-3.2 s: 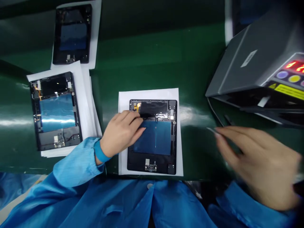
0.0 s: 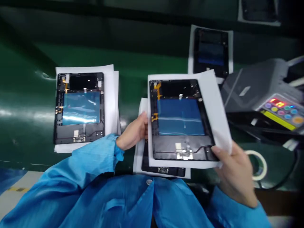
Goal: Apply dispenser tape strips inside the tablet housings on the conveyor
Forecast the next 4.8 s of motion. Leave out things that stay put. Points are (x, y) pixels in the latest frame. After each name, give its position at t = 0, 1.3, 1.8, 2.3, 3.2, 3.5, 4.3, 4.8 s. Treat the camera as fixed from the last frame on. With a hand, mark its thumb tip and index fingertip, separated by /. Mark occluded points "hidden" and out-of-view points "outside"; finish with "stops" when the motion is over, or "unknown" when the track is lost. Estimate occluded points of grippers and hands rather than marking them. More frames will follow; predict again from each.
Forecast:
black tablet housing on white sheet: (181, 120) (169, 129) (169, 129) (167, 138) stops
small tape strip: hidden (260, 112) hidden hidden hidden hidden (190, 116) (191, 120)
right hand: (211, 143)/(208, 132) (257, 118)/(245, 115) (191, 117)/(189, 110) (187, 103)/(183, 95) (176, 110)/(176, 104) (162, 108)/(162, 104) (189, 118)/(188, 113) (193, 127)/(189, 121)

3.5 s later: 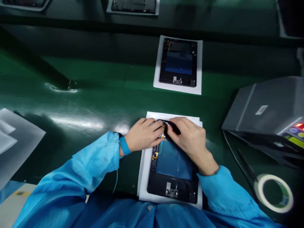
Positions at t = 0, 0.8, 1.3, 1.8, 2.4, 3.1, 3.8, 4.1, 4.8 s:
left hand: (162, 138)/(162, 129) (161, 136)/(162, 128) (199, 143)/(191, 137) (195, 139)/(190, 139) (198, 137)/(192, 138) (196, 136)/(195, 137) (199, 138)/(198, 140) (199, 137)/(196, 138) (194, 136)/(191, 137)
right hand: (169, 124)/(169, 120) (199, 136)/(197, 131) (203, 146)/(198, 139) (209, 147)/(202, 141) (203, 145)/(198, 136) (200, 144)/(197, 133) (202, 144)/(197, 133) (200, 144)/(197, 133) (208, 140)/(204, 134)

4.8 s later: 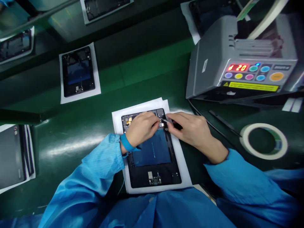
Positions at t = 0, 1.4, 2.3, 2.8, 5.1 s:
black tablet housing on white sheet: (78, 72) (78, 72) (78, 72) (78, 72) (93, 151)
left hand: (159, 122)/(158, 124) (160, 123)/(158, 125) (158, 122)/(158, 124) (160, 122)/(157, 124) (101, 186)/(106, 184)
right hand: (168, 123)/(165, 118) (163, 122)/(164, 123) (169, 129)/(163, 125) (176, 125)/(169, 119) (244, 114)/(254, 101)

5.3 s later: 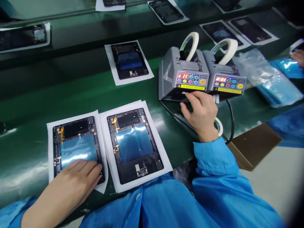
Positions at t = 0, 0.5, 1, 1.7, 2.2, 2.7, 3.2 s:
small tape strip: (183, 93) (183, 95) (165, 110) (116, 121) (205, 89) (200, 88) (200, 88)
small tape strip: hidden hidden hidden hidden hidden (216, 97) (178, 116)
left hand: (96, 174)/(100, 173) (117, 141)/(114, 141) (117, 139)/(115, 127) (118, 141)/(117, 127) (115, 135)/(117, 123) (114, 133)/(117, 121) (116, 136)/(117, 124)
right hand: (183, 105)/(184, 93) (183, 102)/(185, 95) (167, 115)/(165, 113) (125, 122)/(121, 120) (201, 97)/(203, 91) (215, 105)/(223, 98) (173, 124)/(170, 120)

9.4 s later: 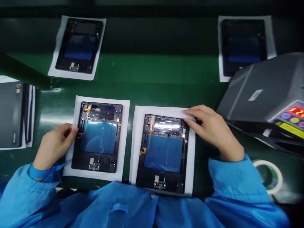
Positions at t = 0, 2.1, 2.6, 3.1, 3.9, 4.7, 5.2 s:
black tablet housing on white sheet: (98, 137) (174, 175) (171, 164) (169, 158) (172, 157) stops
black tablet housing on white sheet: (80, 46) (80, 46) (87, 55) (93, 64) (106, 135) stops
black tablet housing on white sheet: (163, 153) (141, 157) stops
small tape strip: (266, 133) hidden hidden hidden (275, 129) (196, 124) (159, 122)
left hand: (77, 130)/(76, 130) (158, 164)/(151, 153) unknown

